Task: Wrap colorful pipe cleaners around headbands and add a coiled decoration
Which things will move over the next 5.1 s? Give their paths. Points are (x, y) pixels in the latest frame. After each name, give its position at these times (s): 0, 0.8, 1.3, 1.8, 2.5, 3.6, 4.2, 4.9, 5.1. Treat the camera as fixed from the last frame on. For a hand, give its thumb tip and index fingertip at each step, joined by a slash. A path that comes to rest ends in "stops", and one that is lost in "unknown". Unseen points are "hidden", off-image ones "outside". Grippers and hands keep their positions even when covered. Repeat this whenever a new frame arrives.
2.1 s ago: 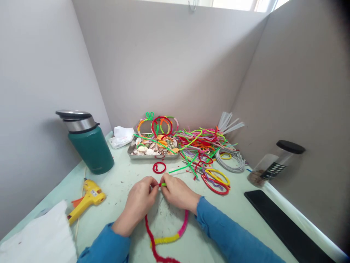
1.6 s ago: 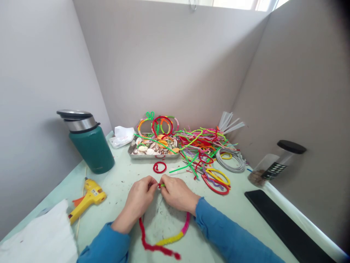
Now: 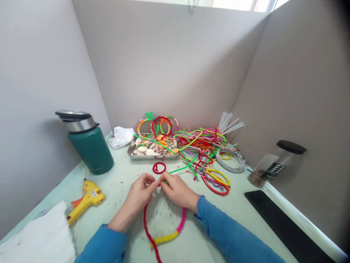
multicolor wrapped headband: (184, 212) (185, 212) (185, 210) (189, 210) (191, 211) (187, 195) (189, 189) (181, 204) (182, 208)
long red pipe cleaner: (149, 236) (147, 241) (146, 238) (144, 241) (140, 240) (165, 180) (164, 175) (141, 210) (149, 222)
left hand: (160, 179)/(156, 183) (156, 186)/(156, 191) (158, 179)/(159, 191) (162, 181)/(153, 191) (161, 184)/(154, 194) (162, 187)/(167, 183) (161, 179)/(163, 190) (156, 178)/(166, 192) (163, 184)/(163, 196)
right hand: (163, 183)/(160, 185) (163, 186)/(160, 187) (164, 184)/(160, 186) (163, 191)/(160, 192) (163, 196)/(160, 197) (175, 169)/(173, 169) (180, 161)/(178, 161) (162, 176)/(162, 176) (161, 178)/(161, 178)

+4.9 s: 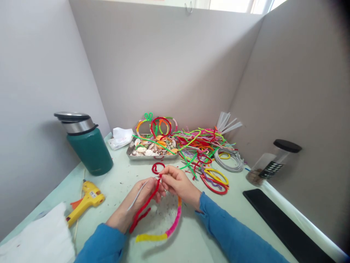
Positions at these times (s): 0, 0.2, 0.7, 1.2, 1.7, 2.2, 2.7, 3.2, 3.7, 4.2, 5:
multicolor wrapped headband: (180, 204) (181, 208) (177, 204) (182, 201) (187, 205) (185, 203) (183, 199) (180, 198) (181, 197) (187, 193) (186, 202)
long red pipe cleaner: (141, 210) (149, 222) (144, 218) (132, 221) (129, 223) (127, 229) (108, 225) (113, 224) (163, 176) (158, 208) (136, 223)
left hand: (155, 178)/(165, 192) (162, 184)/(163, 195) (163, 184)/(163, 190) (160, 180)/(155, 183) (159, 182)/(154, 186) (159, 185)/(159, 189) (159, 185)/(164, 178) (154, 185)/(163, 175) (158, 187)/(165, 176) (156, 175)/(162, 179) (159, 181)/(157, 187)
right hand: (161, 176)/(161, 176) (160, 178)/(160, 179) (160, 177)/(159, 178) (161, 180)/(163, 181) (162, 188)/(162, 189) (163, 182)/(164, 184) (164, 175)/(166, 177) (164, 174)/(166, 176) (170, 168)/(170, 173) (172, 166)/(173, 171) (164, 177)/(167, 182)

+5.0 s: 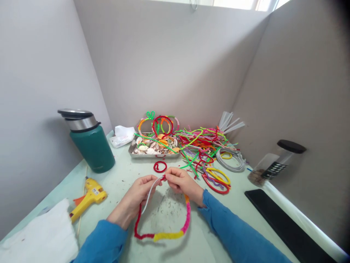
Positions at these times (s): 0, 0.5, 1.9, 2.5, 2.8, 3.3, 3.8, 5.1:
multicolor wrapped headband: (188, 200) (193, 202) (186, 200) (186, 202) (184, 201) (186, 204) (186, 205) (187, 208)
long red pipe cleaner: (138, 221) (135, 222) (163, 178) (137, 229) (135, 233) (135, 233) (136, 233) (142, 228)
left hand: (161, 179)/(159, 185) (163, 181)/(159, 188) (156, 187)/(161, 181) (159, 181)/(161, 188) stops
right hand: (167, 176)/(169, 180) (165, 185)/(167, 189) (167, 172)/(168, 180) (164, 176)/(168, 184) (164, 180)/(166, 184) (166, 182)/(165, 184) (166, 181)/(166, 184) (165, 184)/(166, 187)

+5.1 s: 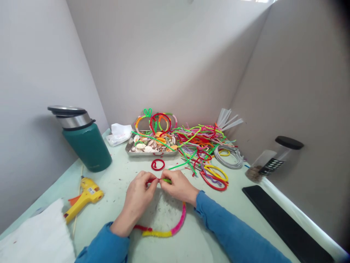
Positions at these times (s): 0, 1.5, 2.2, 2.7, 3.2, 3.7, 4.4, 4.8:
multicolor wrapped headband: (184, 206) (184, 197) (188, 192) (185, 191) (188, 194) stops
long red pipe cleaner: (139, 227) (136, 217) (153, 215) (177, 204) (175, 210) stops
left hand: (155, 180)/(157, 182) (158, 177)/(162, 178) (161, 176)/(158, 176) (157, 175)/(155, 176) (159, 176)/(157, 179) (162, 178)/(161, 181) (159, 177)/(160, 177) (161, 179)/(159, 180)
right hand: (162, 182)/(164, 185) (164, 171)/(163, 179) (160, 183)/(163, 194) (159, 181)/(156, 189) (156, 188)/(158, 195) (157, 189)/(157, 196) (158, 188)/(161, 196) (158, 185)/(159, 196)

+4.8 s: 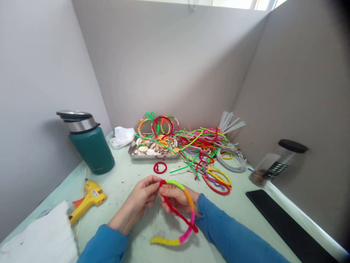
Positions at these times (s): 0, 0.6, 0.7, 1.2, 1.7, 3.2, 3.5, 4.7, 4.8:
multicolor wrapped headband: (190, 199) (190, 197) (190, 197) (189, 195) (189, 193) (189, 212) (188, 209) (186, 214) (186, 215)
long red pipe cleaner: (178, 214) (178, 212) (178, 212) (181, 206) (187, 208) (187, 194) (185, 193) (158, 191) (158, 191)
right hand: (160, 188)/(162, 199) (160, 192)/(163, 196) (160, 192)/(163, 196) (164, 185)/(166, 188) (168, 183)/(168, 183) (172, 174)/(170, 179) (168, 171)/(164, 179) (161, 197)/(166, 200) (160, 200)/(169, 203)

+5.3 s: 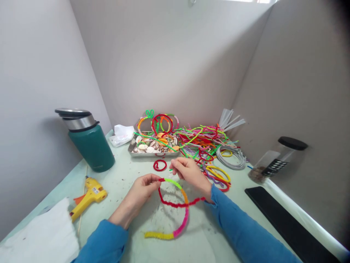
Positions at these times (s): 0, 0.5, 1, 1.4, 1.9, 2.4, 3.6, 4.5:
multicolor wrapped headband: (185, 197) (186, 202) (188, 198) (188, 204) (190, 207) (188, 207) (186, 203) (188, 200)
long red pipe cleaner: (175, 205) (160, 223) (170, 210) (166, 181) (165, 179) (160, 186) (160, 218) (181, 203)
left hand: (164, 181)/(162, 182) (166, 180)/(164, 181) (164, 179)/(164, 179) (165, 180)/(165, 183) (168, 183)/(165, 186) (164, 179)/(159, 188) (166, 182)/(167, 182) (165, 181)/(168, 177)
right hand: (172, 162)/(171, 170) (161, 193)/(162, 193) (161, 187)/(164, 187) (165, 178)/(167, 180) (166, 175)/(167, 176) (163, 188)/(161, 191) (165, 188)/(165, 190) (164, 180)/(164, 183)

